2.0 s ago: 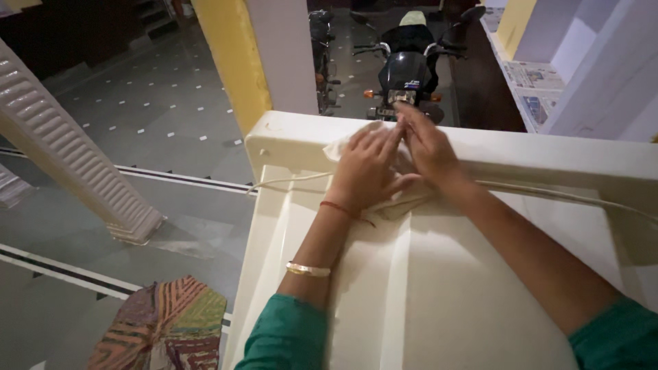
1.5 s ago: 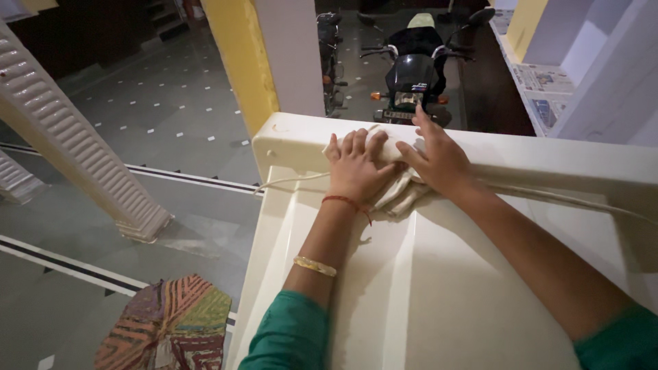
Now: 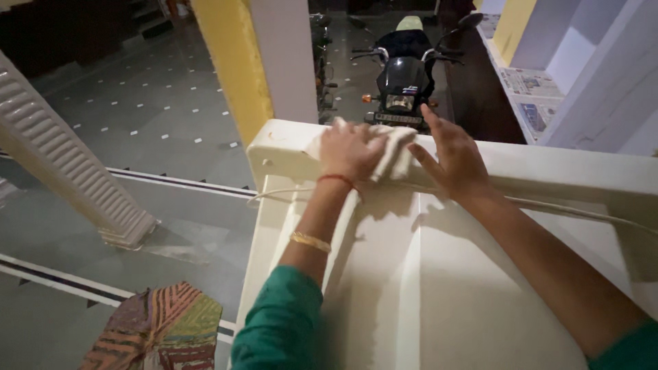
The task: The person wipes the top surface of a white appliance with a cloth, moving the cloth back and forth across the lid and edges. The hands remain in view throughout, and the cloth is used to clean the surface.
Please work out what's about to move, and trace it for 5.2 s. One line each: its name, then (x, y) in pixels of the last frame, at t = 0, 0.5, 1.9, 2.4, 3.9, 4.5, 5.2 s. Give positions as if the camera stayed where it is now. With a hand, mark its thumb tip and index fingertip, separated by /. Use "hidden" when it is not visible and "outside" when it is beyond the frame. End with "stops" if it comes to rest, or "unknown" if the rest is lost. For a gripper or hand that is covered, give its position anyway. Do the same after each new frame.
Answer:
white cleaning cloth: (375, 149) (397, 177) (434, 149) outside (400, 159) (390, 164) (362, 155)
left hand: (383, 137)/(365, 132) (380, 133)/(377, 111) (414, 148)/(404, 130) (419, 147)/(412, 131) (444, 173)/(425, 133) (415, 160)/(391, 134) (397, 154)/(380, 130)
right hand: (412, 149)/(427, 108) (387, 177)/(388, 130) (434, 168)/(442, 136) outside (439, 153)/(438, 143) (440, 151)/(441, 147) (438, 161)/(440, 156)

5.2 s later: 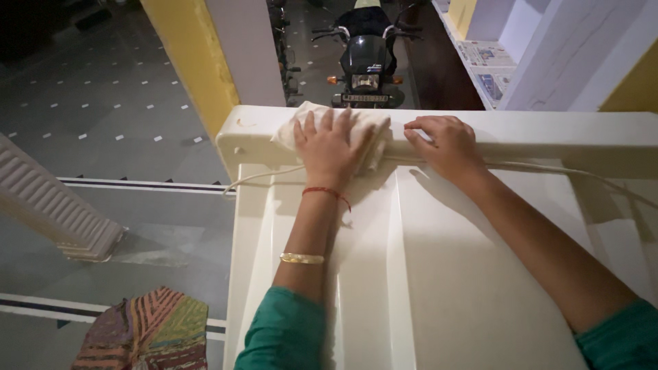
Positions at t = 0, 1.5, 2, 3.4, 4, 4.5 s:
white cleaning cloth: (334, 136) (266, 118) (370, 122) (479, 106) (568, 103) (433, 144)
left hand: (370, 131)/(350, 108) (304, 108)/(287, 105) (415, 145)/(421, 125) (399, 128)/(378, 99) (398, 123)/(380, 108) (404, 121)/(382, 115)
right hand: (409, 135)/(411, 130) (405, 143)/(409, 131) (402, 125)/(416, 86) (481, 110)/(495, 103) (572, 118)/(579, 104) (456, 173)/(444, 149)

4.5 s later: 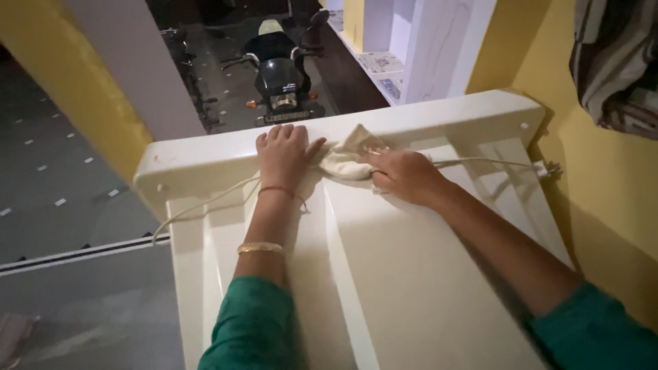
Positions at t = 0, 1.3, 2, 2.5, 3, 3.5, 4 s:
white cleaning cloth: (352, 156) (321, 286) (271, 182) (225, 254) (192, 321) (215, 313) (231, 316)
white power cord with plug: (437, 163) (377, 185) (304, 189) stops
left hand: (323, 142)/(303, 140) (317, 176)/(301, 174) (254, 207)/(233, 190) (218, 271)/(193, 255) (253, 253)/(205, 248) (247, 290)/(206, 279) (205, 270)/(193, 245)
right hand: (376, 177)/(362, 159) (358, 306)/(336, 302) (281, 198)/(288, 189) (245, 276)/(247, 265) (224, 211)/(219, 213) (210, 235)/(211, 207) (209, 260)/(211, 236)

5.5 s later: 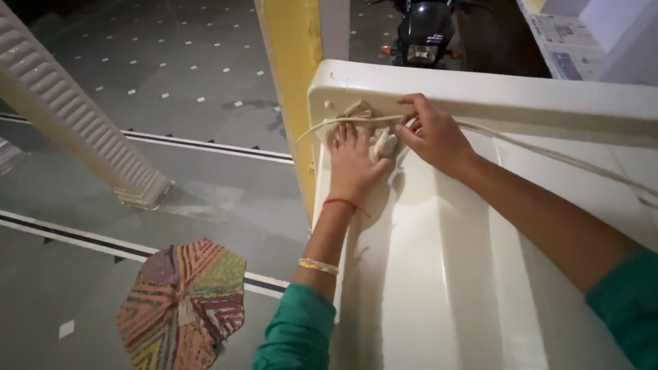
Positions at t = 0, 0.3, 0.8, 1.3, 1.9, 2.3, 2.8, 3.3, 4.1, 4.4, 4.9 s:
white cleaning cloth: (362, 132) (371, 173) (367, 185) (380, 129) (346, 204) (365, 221) (383, 138) (393, 150) (465, 143) (509, 200) (608, 254)
white power cord with plug: (488, 131) (501, 134) (506, 132) (501, 123) (519, 148) (532, 147) (577, 138) outside stops
left hand: (387, 164)/(368, 127) (381, 210)/(375, 167) (379, 223)/(369, 185) (387, 159)/(384, 127) (361, 236)/(346, 204) (382, 262)/(372, 227) (415, 165)/(408, 148) (426, 178)/(429, 166) (505, 173)/(496, 145) (540, 237)/(536, 192) (617, 271)/(619, 250)
right hand: (400, 131)/(402, 105) (398, 135)/(398, 108) (391, 150)/(397, 110) (413, 147)/(405, 101) (411, 147)/(399, 109) (406, 152)/(392, 110) (398, 143)/(400, 106) (393, 163)/(389, 129) (516, 158)/(542, 118) (523, 159)/(533, 122) (515, 190)/(519, 183)

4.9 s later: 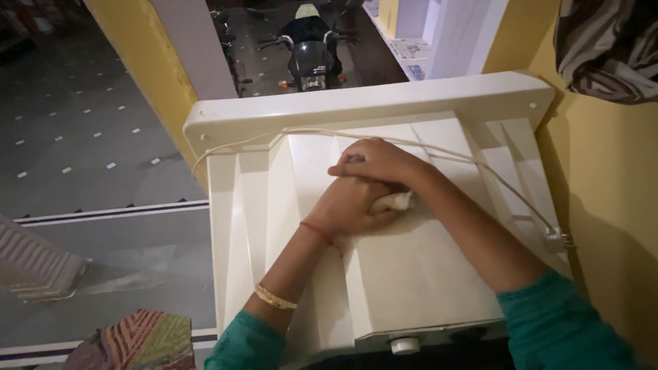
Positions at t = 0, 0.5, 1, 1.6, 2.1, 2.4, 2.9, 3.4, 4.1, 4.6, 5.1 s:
white cleaning cloth: (389, 201) (375, 209) (420, 154) (458, 195) (468, 138) (480, 153) (502, 215) (491, 147) (513, 158) (551, 231) (521, 193)
white power cord with plug: (386, 140) (389, 137) (383, 120) stops
left hand: (393, 211)/(397, 197) (380, 132)/(373, 131) (399, 139)/(402, 134) (431, 151)/(404, 124) (433, 151)/(404, 122) (433, 153)/(410, 124) (432, 179)/(429, 160) (439, 177)/(445, 170) (440, 163)/(427, 142) (443, 161)/(429, 147) (448, 159)/(430, 148)
right hand: (341, 175)/(350, 170) (335, 197)/(341, 166) (425, 131)/(429, 119) (457, 170)/(453, 153) (473, 124)/(471, 116) (483, 134)/(475, 128) (490, 219)/(506, 190) (474, 145)/(499, 134) (501, 155)/(500, 150) (542, 252)/(533, 247) (513, 204)/(506, 197)

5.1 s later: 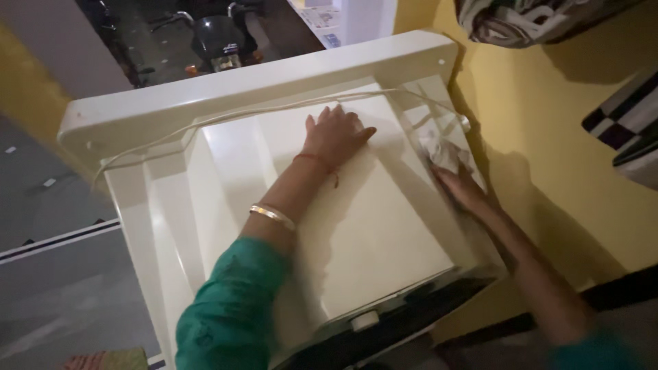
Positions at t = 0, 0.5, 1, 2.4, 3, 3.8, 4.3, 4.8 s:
white cleaning cloth: (444, 152) (389, 137) (337, 112) (336, 289) (375, 163) (422, 233) (290, 153) (291, 268)
left hand: (373, 133)/(355, 124) (332, 107)/(321, 94) (304, 112)/(298, 93) (297, 269)/(267, 246) (358, 252)/(301, 225) (376, 258)/(312, 219) (358, 277)/(294, 236) (251, 346)/(223, 304)
right hand: (439, 164)/(432, 158) (380, 156)/(377, 138) (317, 145)/(323, 115) outside/(316, 313) (369, 183)/(376, 149) (414, 243)/(429, 213) (251, 189)/(265, 153) (268, 348)/(269, 304)

